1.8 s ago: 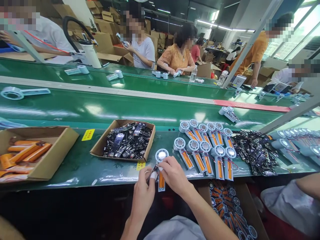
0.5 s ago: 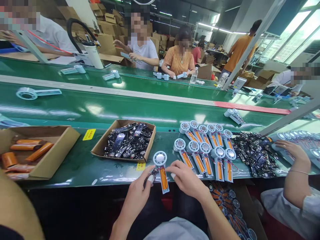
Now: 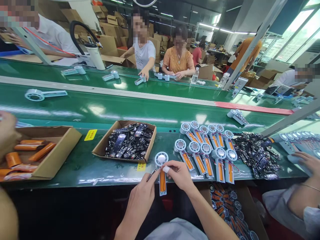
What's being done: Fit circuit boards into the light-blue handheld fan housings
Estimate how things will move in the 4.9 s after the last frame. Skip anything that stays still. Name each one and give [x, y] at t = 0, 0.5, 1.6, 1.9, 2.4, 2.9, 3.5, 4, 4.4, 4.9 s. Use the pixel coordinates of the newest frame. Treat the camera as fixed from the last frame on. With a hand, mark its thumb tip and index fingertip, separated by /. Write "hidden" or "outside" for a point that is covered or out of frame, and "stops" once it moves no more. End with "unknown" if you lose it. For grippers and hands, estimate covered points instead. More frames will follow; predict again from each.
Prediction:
light-blue fan housing with orange battery: [162, 171] [163, 172] [163, 172] [162, 172] [162, 172] [158, 167] [158, 165] [159, 167] stops
black circuit board: [151, 175] [151, 178] [150, 178] [150, 178] [168, 182] [166, 176] [168, 172] [166, 176] [170, 180] [169, 179]
left hand: [149, 181]/[160, 168] [152, 180]/[154, 172] [152, 178]/[158, 172] [152, 177]/[158, 171] [159, 178]/[156, 171] [160, 174]/[158, 164] [154, 170]/[155, 161] [154, 168]/[157, 162] [160, 173]/[160, 164] [160, 170]/[162, 172]
right hand: [163, 168]/[160, 168] [163, 171]/[157, 172] [162, 171]/[156, 170] [160, 170]/[156, 170] [161, 173]/[159, 171] [162, 179]/[159, 171] [171, 171]/[170, 172] [159, 181]/[166, 190] [164, 174]/[167, 186] [170, 181]/[166, 170]

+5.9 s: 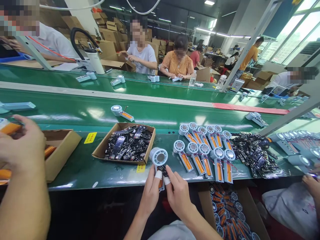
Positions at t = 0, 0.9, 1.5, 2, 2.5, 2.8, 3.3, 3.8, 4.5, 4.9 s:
light-blue fan housing with orange battery: [159, 167] [155, 166] [163, 165] [161, 158] [159, 157] stops
black circuit board: [165, 174] [159, 179] [165, 174] [163, 165] [155, 165] stops
light-blue fan housing with orange battery: [183, 155] [183, 155] [183, 155] [183, 155] [182, 156] [180, 157] [177, 167] stops
black circuit board: hidden hidden hidden hidden hidden [175, 168] [164, 171] [166, 169] [168, 171] [169, 171]
left hand: [157, 171]/[155, 163] [155, 171]/[152, 163] [161, 167]/[164, 165] [139, 147]/[140, 145] unknown
right hand: [168, 179]/[164, 165] [163, 186]/[159, 166] [162, 186]/[164, 164] [165, 177]/[165, 159] [187, 159]/[181, 156] [182, 159]/[176, 159] [178, 167]/[171, 165] [176, 170]/[171, 167] [174, 168]/[172, 170] [175, 169]/[173, 171]

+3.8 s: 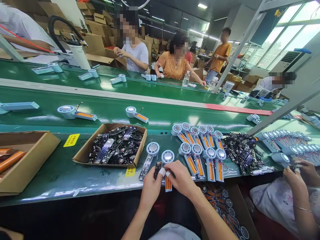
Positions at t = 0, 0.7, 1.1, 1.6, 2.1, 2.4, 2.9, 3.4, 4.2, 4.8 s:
left hand: [165, 168]/[164, 172] [162, 174]/[163, 178] [160, 175]/[162, 178] [158, 177]/[163, 177] [158, 176]/[163, 178] [158, 176]/[163, 176] [158, 175]/[165, 174] [157, 174]/[159, 171] [156, 175]/[159, 164] [155, 176]/[160, 165]
right hand: [169, 172]/[163, 169] [167, 169]/[165, 172] [167, 170]/[166, 172] [170, 170]/[168, 173] [169, 169]/[168, 172] [169, 169]/[168, 173] [169, 168]/[164, 168] [165, 169]/[163, 165] [177, 162]/[173, 161] [176, 162]/[172, 162]

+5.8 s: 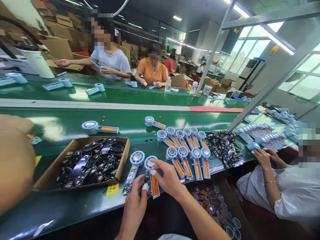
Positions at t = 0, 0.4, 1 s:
right hand: [153, 170]/[149, 164] [152, 177]/[143, 177] [152, 176]/[146, 179]

